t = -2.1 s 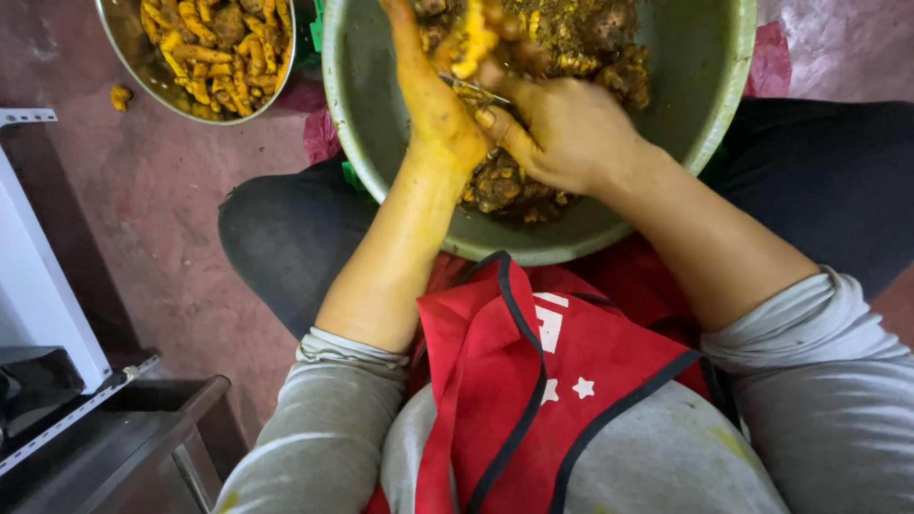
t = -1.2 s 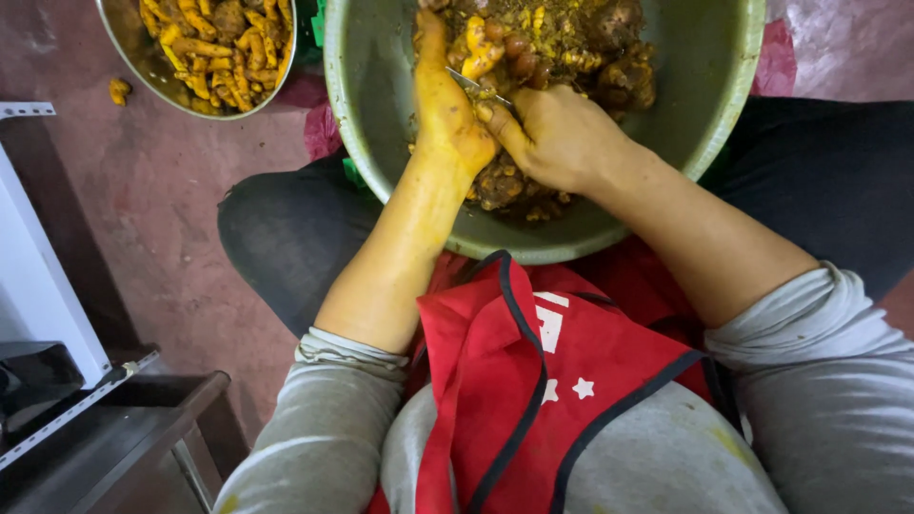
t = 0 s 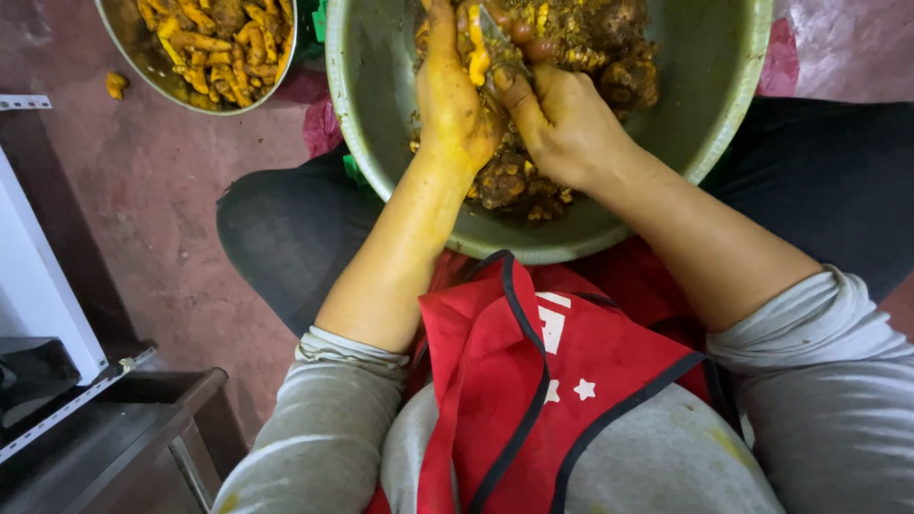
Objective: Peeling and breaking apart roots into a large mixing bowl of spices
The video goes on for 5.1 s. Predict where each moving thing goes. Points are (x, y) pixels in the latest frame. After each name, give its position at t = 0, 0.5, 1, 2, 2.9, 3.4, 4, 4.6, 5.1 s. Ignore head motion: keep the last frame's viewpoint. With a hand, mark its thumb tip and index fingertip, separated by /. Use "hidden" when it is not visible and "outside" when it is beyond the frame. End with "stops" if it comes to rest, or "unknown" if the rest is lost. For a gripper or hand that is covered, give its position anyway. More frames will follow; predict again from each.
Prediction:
small paring knife: (503, 51) (494, 59) (490, 55) (493, 41) (562, 44) (530, 26) (523, 39) (510, 54) (507, 58)
knobbly turmeric root: (477, 46) (477, 28) (490, 21) (479, 33) (496, 30) (489, 43) (489, 51) stops
left hand: (436, 0)/(482, 15) outside outside/(485, 3) outside/(478, 2) (488, 4)/outside outside/(486, 12) outside/(483, 18) (446, 7)/(487, 24) (454, 13)/outside
right hand: (502, 78)/(532, 113) (501, 82)/(521, 99) (505, 79)/outside (510, 71)/(513, 5) (566, 10)/(551, 25) (544, 39)/(539, 72) (526, 54)/(536, 90) (511, 75)/(525, 99) (506, 88)/(516, 90)

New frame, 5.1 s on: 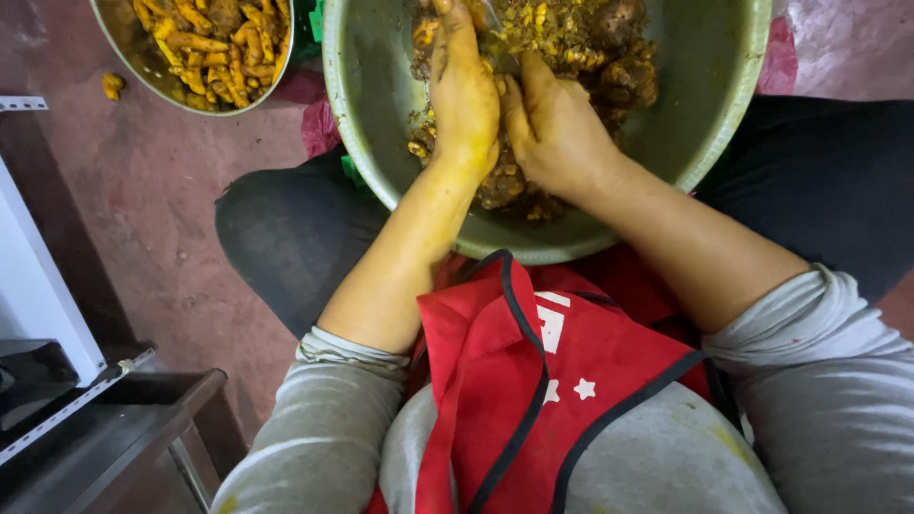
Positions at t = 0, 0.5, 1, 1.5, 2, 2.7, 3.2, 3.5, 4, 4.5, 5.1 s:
small paring knife: (504, 54) (526, 34) (502, 54) (536, 28) (520, 48) (518, 41) (500, 51) (520, 33) (513, 47) (490, 76) (498, 61)
knobbly turmeric root: (487, 48) (491, 46) (482, 57) (493, 49) (493, 53) (490, 49) (490, 48) (491, 47) (481, 55) (470, 51) (472, 61)
left hand: (450, 9)/outside outside/(480, 6) (444, 5)/outside outside/(489, 8) (447, 5)/(476, 10) (442, 10)/outside (452, 4)/outside outside outside/(472, 15) outside/(476, 12) outside
right hand: (503, 85)/(513, 87) (520, 60)/(532, 76) (499, 86)/(513, 88) (530, 53)/(546, 75) (512, 74)/(521, 91) (509, 63)/(515, 102) (502, 83)/(507, 112) (518, 59)/(524, 110) (509, 81)/(529, 97) (490, 106)/(510, 144) (502, 95)/(531, 120)

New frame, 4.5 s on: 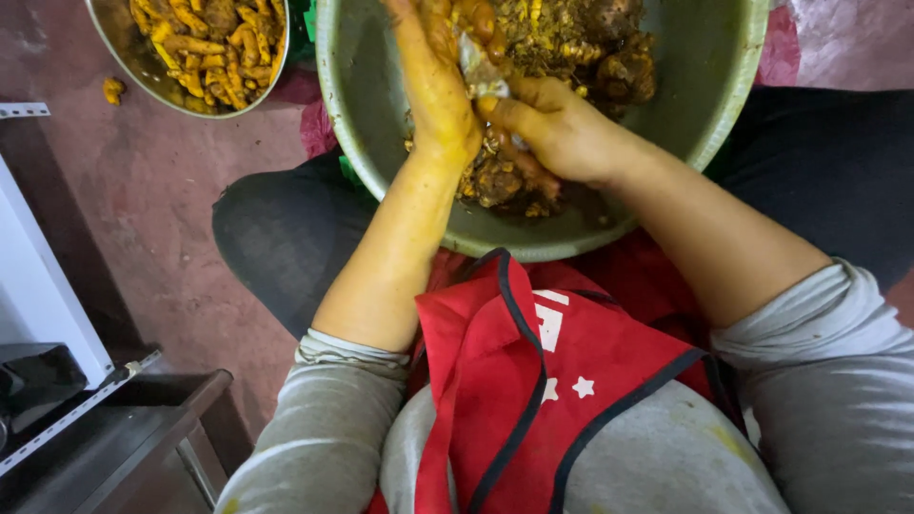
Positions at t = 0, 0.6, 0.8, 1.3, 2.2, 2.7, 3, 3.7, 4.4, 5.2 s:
small paring knife: (484, 74) (492, 59) (497, 58) (484, 85) (489, 86) (482, 109) (489, 84) (467, 106) (519, 73) (526, 59)
knobbly turmeric root: (463, 50) (466, 59) (463, 61) (469, 55) (478, 54) (477, 57) (473, 58) (467, 51) (480, 64) (487, 50)
left hand: outside/(468, 10) outside outside outside/(505, 35) outside/(522, 38) outside/(534, 30) outside outside outside/(537, 8) outside
right hand: (485, 105)/(506, 143) (497, 93)/(527, 118) (499, 92)/(533, 90) (490, 117)/(518, 135) (493, 117)/(513, 136) (480, 135)/(493, 155) (493, 115)/(506, 112) (476, 141)/(500, 162) (489, 102)/(537, 54) (500, 91)/(528, 38)

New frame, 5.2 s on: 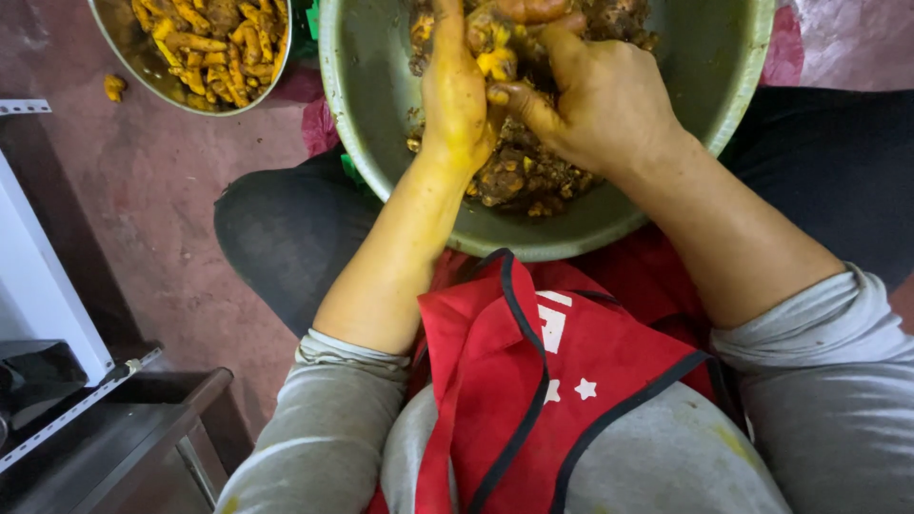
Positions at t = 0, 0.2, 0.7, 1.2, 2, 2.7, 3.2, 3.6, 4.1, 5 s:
small paring knife: (531, 60) (526, 66) (534, 57) (507, 67) (534, 30) (528, 50) (512, 63) (513, 63) (511, 60) (536, 47)
knobbly turmeric root: (493, 51) (496, 51) (501, 51) (503, 45) (487, 39) (495, 44) (495, 34) (515, 25) (508, 34) (502, 38)
left hand: outside outside/(554, 9) outside/(513, 6) outside/(546, 21) outside outside/(478, 20) outside outside outside (496, 4)/(498, 2)
right hand: (505, 93)/(534, 39) (502, 92)/(551, 76) (503, 91)/(552, 34) (508, 97)/(539, 74) (529, 48)/(555, 24) (497, 82)/(538, 26) (502, 82)/(543, 72) (504, 81)/(542, 73) (502, 80)/(523, 41) (502, 81)/(553, 31)

